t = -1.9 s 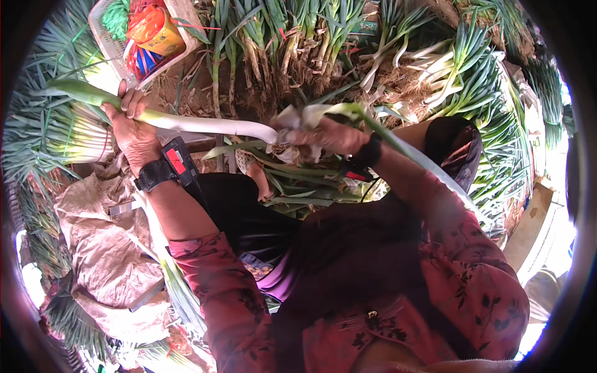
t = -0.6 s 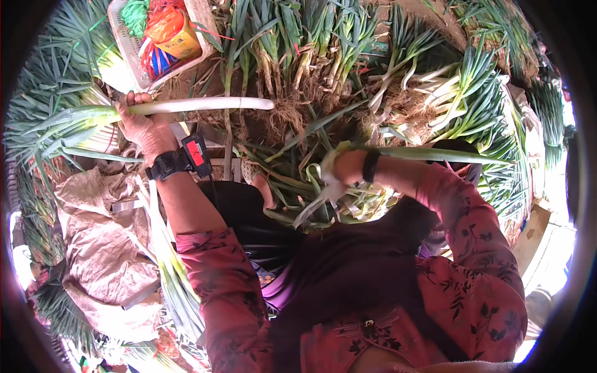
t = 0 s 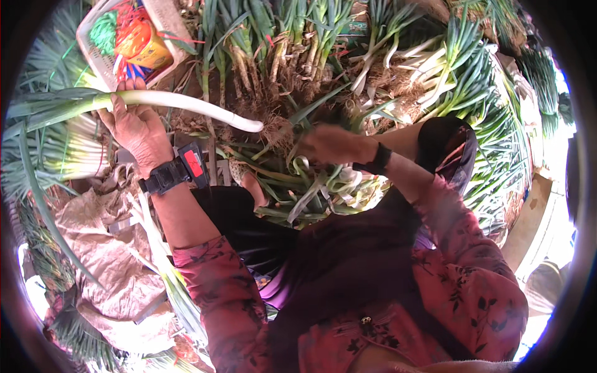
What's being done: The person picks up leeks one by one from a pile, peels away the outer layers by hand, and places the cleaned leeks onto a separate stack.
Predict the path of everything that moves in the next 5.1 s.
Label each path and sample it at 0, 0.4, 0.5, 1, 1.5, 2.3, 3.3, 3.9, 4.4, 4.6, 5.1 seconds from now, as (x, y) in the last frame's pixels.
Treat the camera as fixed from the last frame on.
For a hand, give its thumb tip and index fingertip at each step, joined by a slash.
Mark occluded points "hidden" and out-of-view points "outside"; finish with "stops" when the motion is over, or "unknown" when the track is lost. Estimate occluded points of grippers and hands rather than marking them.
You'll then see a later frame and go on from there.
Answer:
leek with curved white stalk: (138, 97) (228, 38) (287, 0) (406, 40) (392, 39) stops
leek with broad blue-green leaves: hidden hidden hidden (320, 7) (265, 18) (227, 50) (188, 131) (236, 121) (173, 119) (167, 118) hidden
left hand: (112, 101)/(109, 94) (232, 38)/(215, 22) (285, 31)/(269, 10) (224, 62)/(233, 60) (212, 73)/(224, 77) (220, 86)/(222, 86) (130, 111)/(140, 104) (172, 94)/(185, 82) (136, 104)/(146, 89) (143, 101)/(152, 83) (177, 100)/(176, 95)
right hand: (307, 149)/(309, 143) (279, 133)/(282, 126) (312, 94)/(312, 95) (384, 66)/(390, 66) (270, 72)/(274, 74) (275, 152)/(278, 158) (315, 173)/(312, 169) (246, 125)/(237, 112) (313, 154)/(304, 144) (271, 170)/(260, 166) (248, 166)/(244, 154)

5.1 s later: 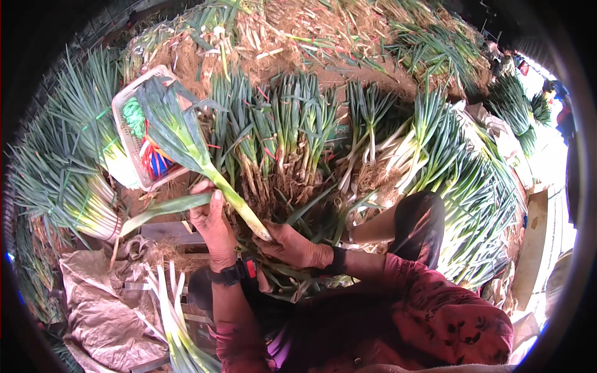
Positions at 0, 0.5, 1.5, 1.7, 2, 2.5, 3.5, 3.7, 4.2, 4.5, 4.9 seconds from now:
leek with broad blue-green leaves: (209, 172) (223, 138) (187, 156) (174, 178) (182, 183) (186, 210) (166, 203) (185, 203) (202, 193) (210, 188) (183, 199)
leek leaf with dry tip: (173, 205) (238, 245) hidden hidden hidden hidden hidden hidden hidden hidden hidden
left hand: (211, 194)/(211, 190) (255, 235)/(275, 235) (280, 226)/(276, 233) (292, 251)/(283, 254) (247, 241)/(251, 236) (194, 205)/(199, 190) (160, 189)/(162, 185) (184, 192)/(187, 187) (223, 196)/(221, 182) (194, 178)/(217, 167) (139, 201)/(167, 177)
right hand: (258, 245)/(255, 237) (286, 224)/(279, 211) (300, 245)/(299, 230) (301, 257)/(301, 243) (296, 256)/(292, 241) (263, 262)/(245, 245) (340, 266)/(339, 261) (267, 246)/(261, 234) (267, 246)/(268, 240) (288, 204)/(282, 205) (319, 248)/(318, 241)

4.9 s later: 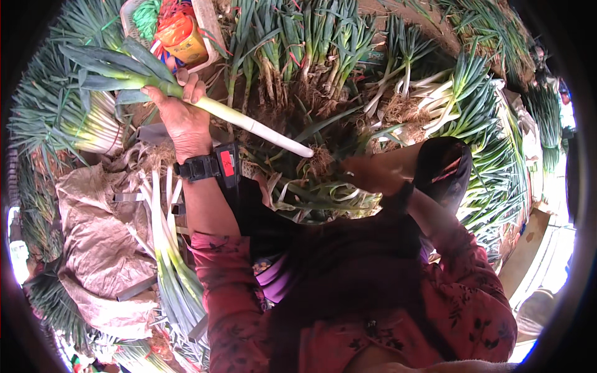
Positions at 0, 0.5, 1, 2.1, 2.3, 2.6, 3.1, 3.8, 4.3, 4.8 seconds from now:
leek with broad blue-green leaves: (194, 99) (183, 109) (266, 105) (411, 68) (411, 68) (411, 68) (411, 68) hidden hidden hidden
leek with long drooping leaves: hidden hidden (341, 62) (341, 62) (335, 59) (306, 59) (296, 62) (264, 101) (263, 101) (227, 99)
left hand: (140, 91)/(179, 63) (141, 98)/(170, 75) (298, 55)/(323, 59) (226, 83)/(245, 90) (223, 84)/(241, 95) (226, 87)/(244, 93) (266, 90)/(266, 87) (222, 80)/(232, 68) (255, 98)/(255, 77) (221, 83)/(216, 69)
right hand: (339, 169)/(339, 163) (345, 193)/(341, 185) (311, 182)/(300, 177) (329, 92)/(334, 96) (317, 86)/(322, 91) (293, 115)/(289, 118) (291, 132)/(294, 144) (295, 160)/(294, 150) (298, 111)/(299, 105) (317, 155)/(316, 149)

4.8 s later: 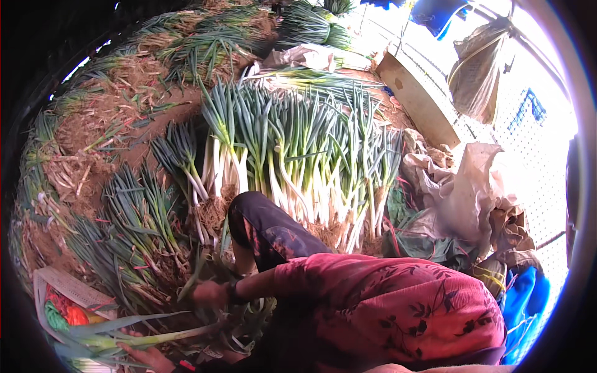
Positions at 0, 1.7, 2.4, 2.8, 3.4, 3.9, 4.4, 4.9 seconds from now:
leek with long drooping leaves: (140, 342) (101, 260) (135, 309) (156, 300) (119, 311) (133, 338) (133, 345) (132, 346)
left hand: (127, 338)/(116, 333) (171, 319)/(167, 316) (119, 307)/(115, 293) (136, 297)/(136, 283) (98, 318)/(93, 299) (110, 336)/(110, 325) (110, 346)/(110, 336) (109, 348)/(110, 335)
right hand: (212, 310)/(208, 307) (178, 298)/(175, 300) (169, 317)/(162, 307) (173, 301)/(157, 292) (183, 305)/(175, 303) (167, 341)/(164, 334) (162, 344)/(145, 338) (170, 335)/(161, 331)

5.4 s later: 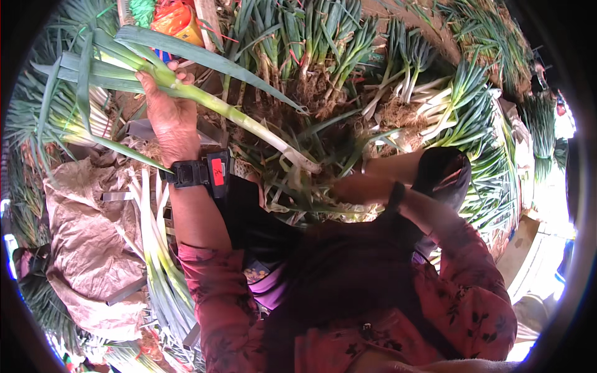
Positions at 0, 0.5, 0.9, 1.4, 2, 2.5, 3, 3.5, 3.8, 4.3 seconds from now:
leek with long drooping leaves: (191, 92) (199, 95) (199, 92) (192, 109) (199, 96) (215, 92) (201, 95) (201, 94) (207, 94) (205, 75)
left hand: (135, 76)/(158, 60) (152, 72)/(175, 58) (153, 70)/(174, 51) (133, 82)/(161, 62) (186, 67)/(195, 60) (210, 62)/(222, 48) (179, 65)/(193, 61) (183, 63)/(186, 59) (181, 70)/(175, 64) (189, 59)/(206, 50)
right hand: (339, 194)/(335, 195) (290, 152)/(286, 145) (280, 134)/(277, 125) (280, 158)/(282, 155) (285, 138)/(289, 133) (293, 162)/(292, 148) (336, 142)/(332, 142) (298, 154)/(291, 149) (307, 184)/(299, 185) (318, 157)/(308, 164)

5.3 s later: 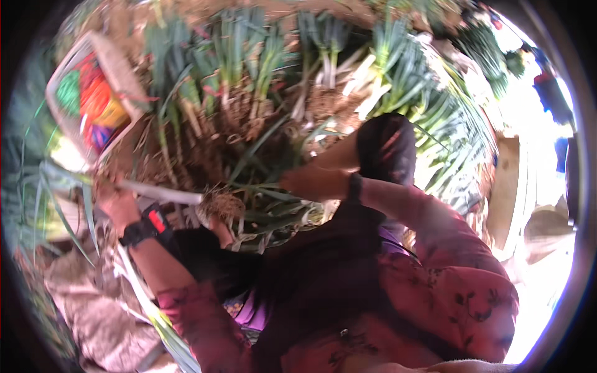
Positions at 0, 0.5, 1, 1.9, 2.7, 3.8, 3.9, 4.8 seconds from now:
leek with long drooping leaves: (112, 183) (123, 175) (292, 44) (339, 55) stops
thick leek with yellow-green stalk: hidden hidden (281, 76) (216, 79) (216, 84) (97, 187) (96, 191) (121, 108)
narrow green leek leaf: hidden hidden hidden hidden hidden (247, 128) (245, 145) hidden
arched leek leaf with pale sheath: hidden hidden hidden hidden hidden (64, 195) (62, 198) (161, 133)
left hand: (99, 175)/(98, 167) (108, 156)/(112, 156) (230, 62)/(233, 58) (147, 157)/(155, 154) (175, 141)/(183, 138) (87, 186)/(100, 164) (81, 191)/(93, 170) (183, 153)/(191, 157)
right hand: (299, 190)/(288, 184) (290, 229)/(281, 226) (291, 110)/(293, 116) (225, 115)/(235, 113) (245, 145)/(249, 151) (274, 183)/(265, 173) (293, 188)/(282, 181) (237, 196)/(231, 186)

